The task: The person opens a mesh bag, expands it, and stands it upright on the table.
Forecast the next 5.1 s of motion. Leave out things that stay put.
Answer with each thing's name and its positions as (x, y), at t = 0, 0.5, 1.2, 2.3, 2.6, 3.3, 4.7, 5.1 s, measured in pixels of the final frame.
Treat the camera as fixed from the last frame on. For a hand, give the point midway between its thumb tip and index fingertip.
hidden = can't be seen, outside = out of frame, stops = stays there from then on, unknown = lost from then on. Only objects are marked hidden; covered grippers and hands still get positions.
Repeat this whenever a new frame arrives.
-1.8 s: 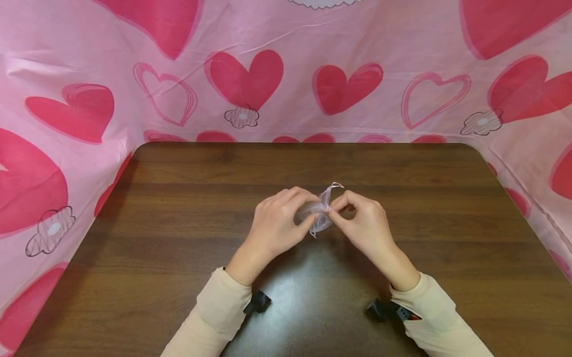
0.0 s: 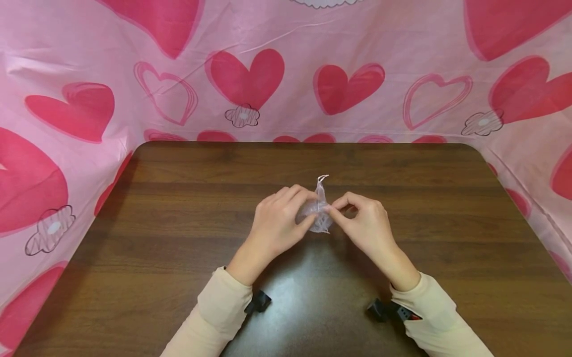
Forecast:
small sheer pink drawstring mesh bag: (319, 211) (315, 212) (319, 210) (313, 207) (317, 208) (314, 221) (313, 222) (316, 217)
left hand: (316, 207) (309, 202) (312, 204) (299, 197) (310, 204) (312, 209) (307, 207) (308, 207)
right hand: (330, 211) (325, 210) (328, 212) (328, 208) (330, 208) (323, 212) (319, 220) (328, 216)

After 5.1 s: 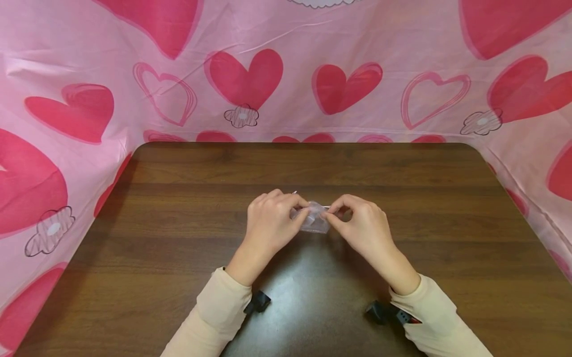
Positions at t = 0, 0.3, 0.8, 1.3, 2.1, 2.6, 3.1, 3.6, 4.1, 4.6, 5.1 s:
small sheer pink drawstring mesh bag: (315, 217) (315, 212) (317, 223) (316, 213) (315, 216) (321, 220) (317, 212) (316, 211) (317, 214) (315, 212) (311, 200)
left hand: (307, 207) (307, 204) (311, 209) (305, 206) (306, 203) (314, 211) (308, 204) (304, 202) (310, 202) (303, 200) (297, 188)
right hand: (327, 216) (330, 209) (323, 212) (332, 207) (330, 208) (332, 211) (331, 208) (331, 207) (331, 207) (329, 210) (334, 199)

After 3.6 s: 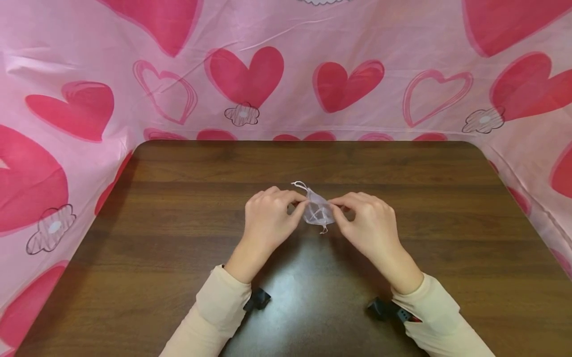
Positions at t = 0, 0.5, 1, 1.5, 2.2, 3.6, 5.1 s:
small sheer pink drawstring mesh bag: (317, 209) (318, 213) (316, 211) (312, 198) (313, 198) (314, 210) (314, 222)
left hand: (305, 201) (310, 201) (304, 198) (298, 187) (296, 182) (294, 190) (306, 207)

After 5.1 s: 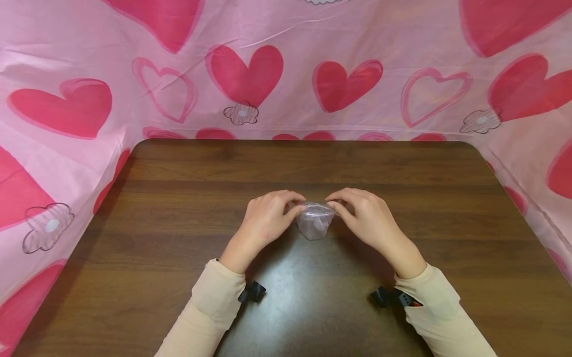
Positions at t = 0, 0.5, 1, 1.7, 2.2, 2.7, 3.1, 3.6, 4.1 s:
small sheer pink drawstring mesh bag: (315, 220) (315, 221) (314, 222) (311, 220) (309, 224) (307, 216) (306, 214) (309, 212) (309, 209)
left hand: (306, 206) (311, 200) (310, 208) (301, 211) (311, 208) (302, 200) (295, 202) (294, 205) (302, 198)
right hand: (328, 205) (321, 202) (319, 210) (322, 208) (314, 200) (316, 205) (320, 207) (325, 203) (319, 198)

